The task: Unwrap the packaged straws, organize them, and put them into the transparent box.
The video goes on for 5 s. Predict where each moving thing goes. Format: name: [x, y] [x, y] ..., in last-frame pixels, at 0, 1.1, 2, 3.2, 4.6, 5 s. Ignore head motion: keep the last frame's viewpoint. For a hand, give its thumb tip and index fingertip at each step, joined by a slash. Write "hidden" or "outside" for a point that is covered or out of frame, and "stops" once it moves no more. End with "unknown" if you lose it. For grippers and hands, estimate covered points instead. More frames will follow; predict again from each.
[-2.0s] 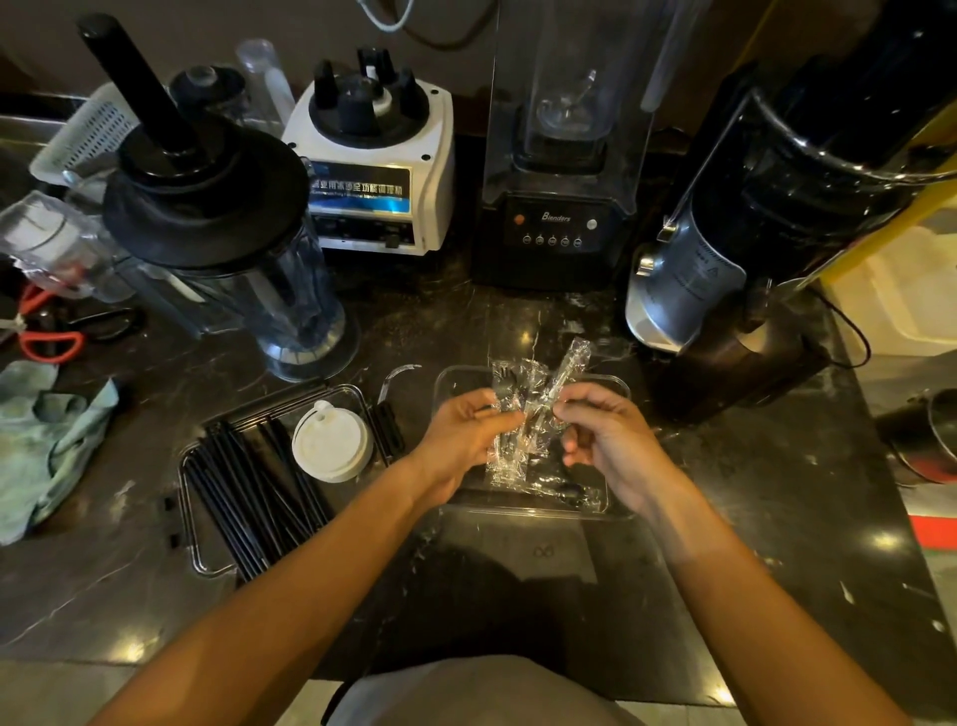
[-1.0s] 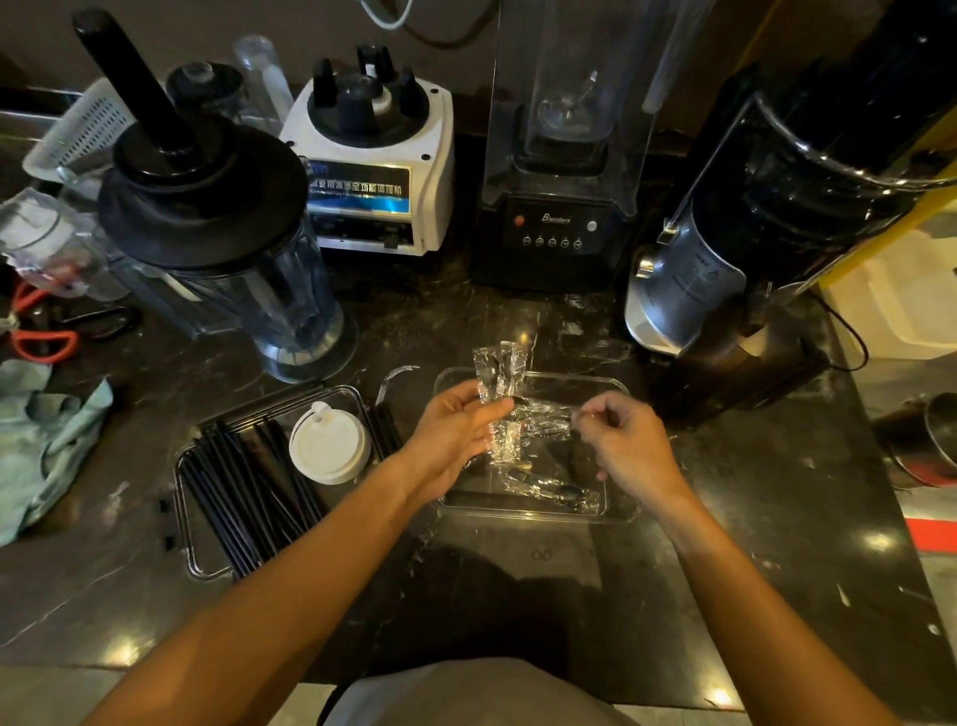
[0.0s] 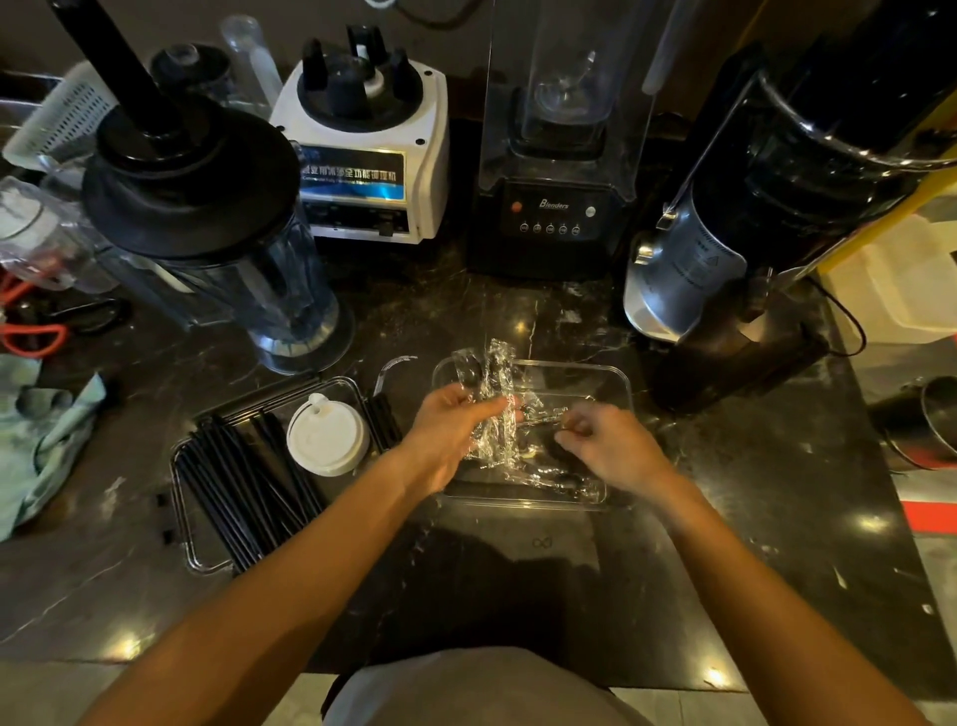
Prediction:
bunch of plastic-wrapped straws: [495, 404] [496, 399] [477, 385] [437, 384] [501, 402] [523, 402]
left hand: [524, 392]/[498, 385] [516, 399]/[516, 391] [496, 390]/[492, 381] [451, 385]/[454, 375] [513, 396]/[520, 398] [534, 387]/[538, 402]
right hand: [553, 432]/[559, 435] [557, 412]/[551, 417] [553, 482]/[559, 471] [526, 450]/[509, 443] [561, 414]/[542, 383] [548, 414]/[547, 389]

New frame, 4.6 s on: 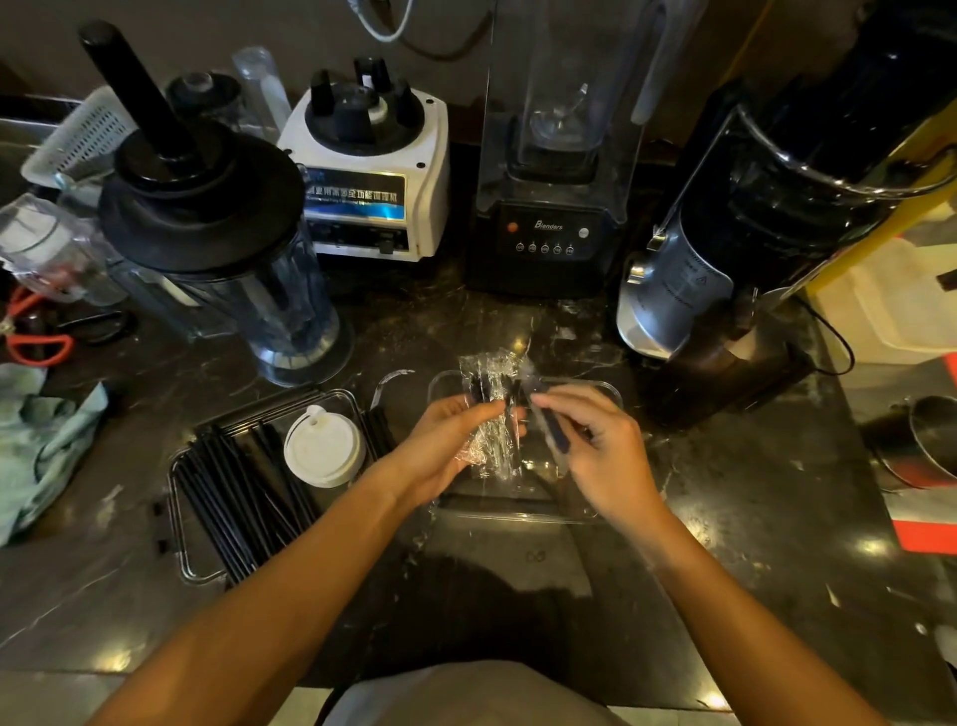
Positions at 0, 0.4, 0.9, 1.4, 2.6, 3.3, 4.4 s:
bunch of plastic-wrapped straws: [495, 415] [516, 415] [514, 409] [518, 401] [528, 435] [520, 433] [536, 431]
left hand: [506, 408]/[513, 411] [527, 400]/[531, 415] [524, 396]/[533, 404] [529, 394]/[546, 392] [514, 437]/[520, 424] [496, 445]/[501, 404] [511, 462]/[512, 444]
right hand: [553, 427]/[535, 397] [540, 427]/[539, 402] [535, 425]/[539, 406] [510, 439]/[518, 423] [543, 456]/[538, 448] [535, 458]/[545, 439] [553, 494]/[551, 509]

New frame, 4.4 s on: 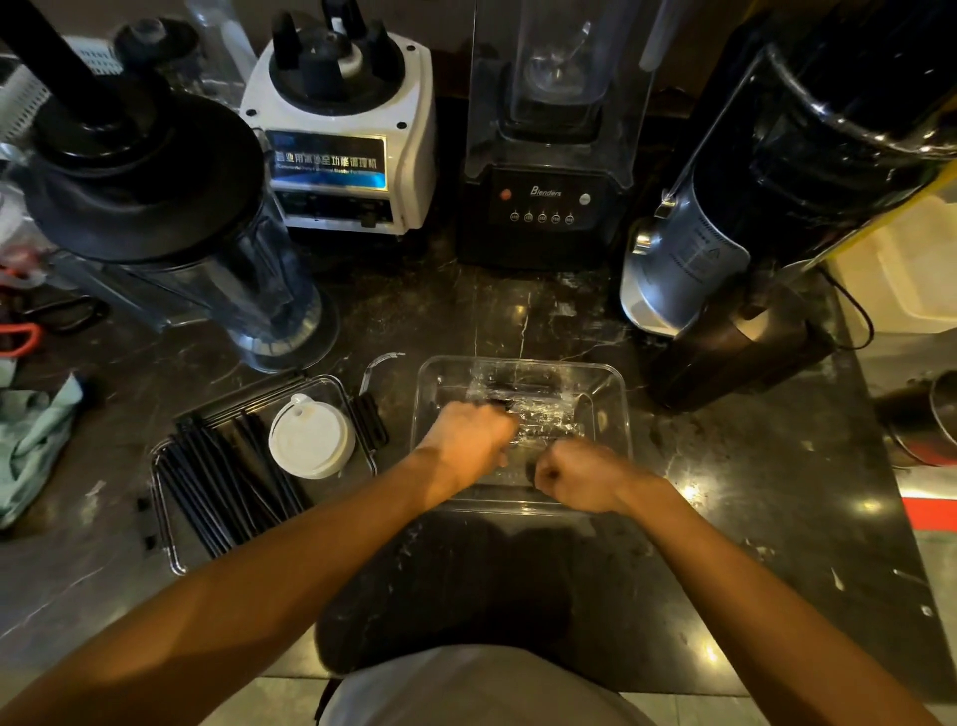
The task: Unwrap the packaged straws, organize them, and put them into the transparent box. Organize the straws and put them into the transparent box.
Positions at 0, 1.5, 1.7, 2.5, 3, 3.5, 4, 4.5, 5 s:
left hand: [506, 450]/[508, 431] [504, 433]/[508, 390] [490, 423]/[506, 380] [482, 434]/[477, 375] [504, 431]/[509, 379] [462, 384]/[448, 358] [177, 491]/[161, 488] [215, 533]/[188, 532] [205, 520]/[224, 528]
right hand: [551, 482]/[549, 499] [554, 434]/[551, 392] [556, 428]/[552, 383] [561, 438]/[557, 440] [570, 438]/[563, 437] [495, 372]/[498, 379] [239, 479]/[262, 488] [264, 519]/[298, 503] [220, 549]/[272, 495]

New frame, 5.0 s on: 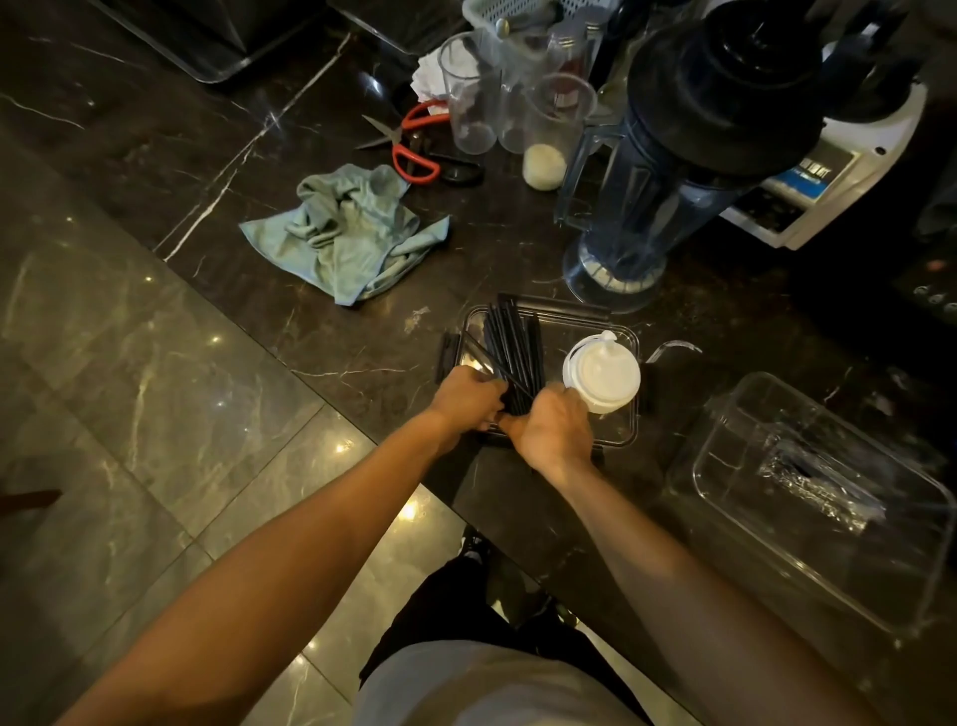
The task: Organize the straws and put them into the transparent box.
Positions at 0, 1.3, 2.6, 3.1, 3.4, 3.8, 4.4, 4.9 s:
bundle of black straws: [517, 365] [537, 337] [845, 475] [859, 495] [842, 471] [889, 426] [843, 462] [789, 513]
left hand: [500, 384]/[501, 399] [556, 375]/[557, 364] [865, 513]/[871, 494] [860, 492]/[874, 482] [887, 467]/[897, 456] [944, 416]/outside [842, 379]/[851, 407] [802, 503]/[772, 502]
right hand: [495, 413]/[542, 397] [537, 393]/[543, 373] outside [901, 479]/[889, 409] [956, 477]/outside [839, 490]/[852, 485] [850, 532]/[856, 522] [831, 564]/[821, 546]

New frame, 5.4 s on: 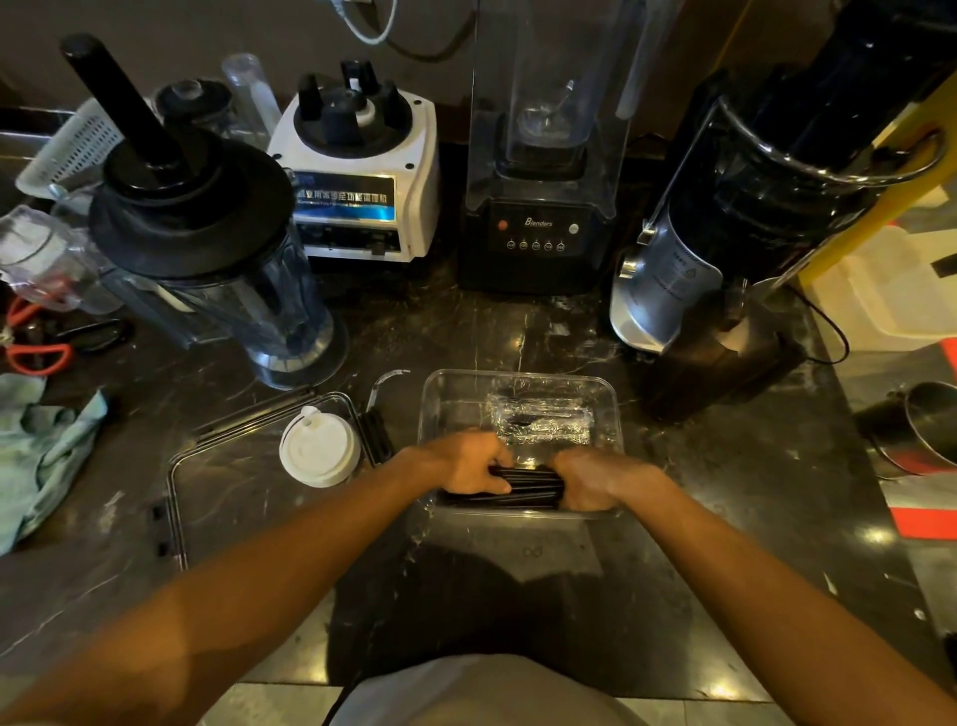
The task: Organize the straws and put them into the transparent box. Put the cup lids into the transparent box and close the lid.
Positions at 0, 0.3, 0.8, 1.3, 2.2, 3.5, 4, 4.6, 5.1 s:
stack of white cup lids: [320, 446] [320, 446] [320, 446] [320, 446] [320, 446] [318, 448] [314, 457] [472, 382] [494, 417]
left hand: [505, 484]/[506, 480] [508, 487]/[502, 489] [507, 500]/[517, 466] [505, 497]/[514, 454] [416, 373]/[418, 348] [298, 451]/[297, 456] [293, 455]/[294, 458] [457, 371]/[445, 367] [486, 423]/[476, 405]
right hand: [559, 497]/[553, 488] [566, 499]/[561, 489] [563, 493]/[560, 475] [566, 492]/[555, 458] [498, 394]/[503, 379] [324, 441]/[346, 438] [328, 444]/[343, 438] [493, 372]/[501, 368] [510, 414]/[515, 409]

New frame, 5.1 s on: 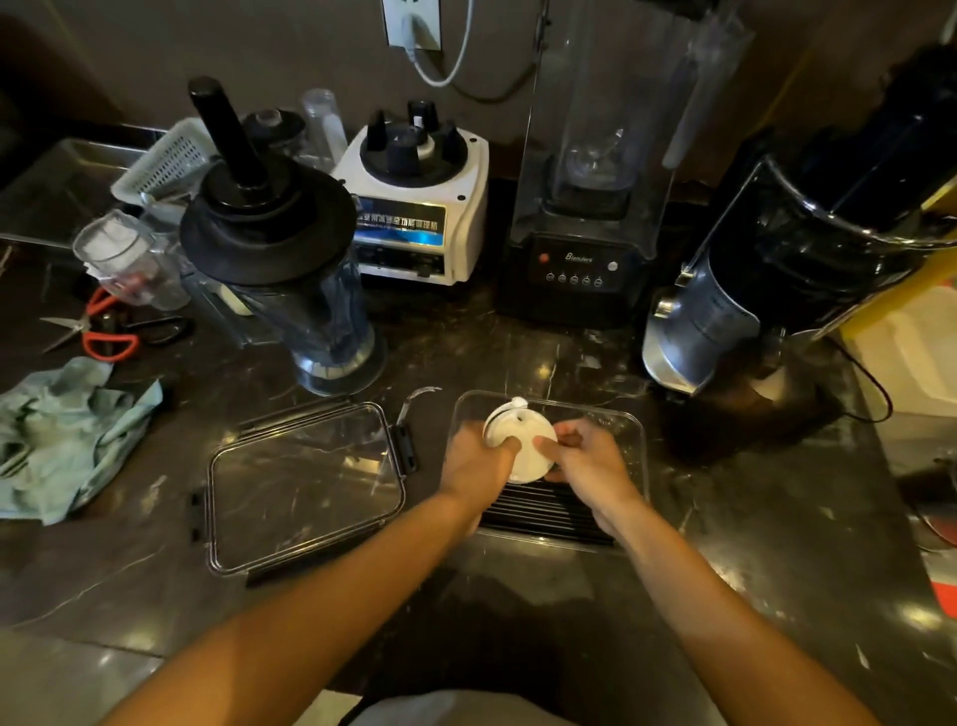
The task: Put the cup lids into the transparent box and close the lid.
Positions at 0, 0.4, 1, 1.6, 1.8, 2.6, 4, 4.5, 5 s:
bunch of plastic-wrapped straws: [575, 454] [575, 454] [575, 454] [548, 443] [558, 448] [555, 448] [566, 457] stops
stack of white cup lids: [520, 442] [503, 440] [492, 441] [492, 445] [495, 447] [494, 447] [486, 450] stops
clear box lid with black clips: [302, 485] [302, 485] [302, 485] [302, 485] [302, 485] [302, 485] [306, 493] [264, 475] [268, 451]
left hand: [513, 447]/[504, 428] [529, 445]/[492, 431] [513, 451]/[493, 426] [505, 480]/[497, 429] [496, 486]/[502, 436] [481, 476]/[504, 437] [203, 507]/[197, 512] [133, 434]/[172, 456] [122, 365]/[184, 381]
right hand: [536, 440]/[542, 436] [520, 443]/[517, 438] [522, 447]/[516, 441] [552, 461]/[559, 435] [578, 474]/[573, 447] [583, 471]/[572, 441] [375, 455]/[401, 431] [369, 443]/[357, 435] [345, 564]/[323, 490]

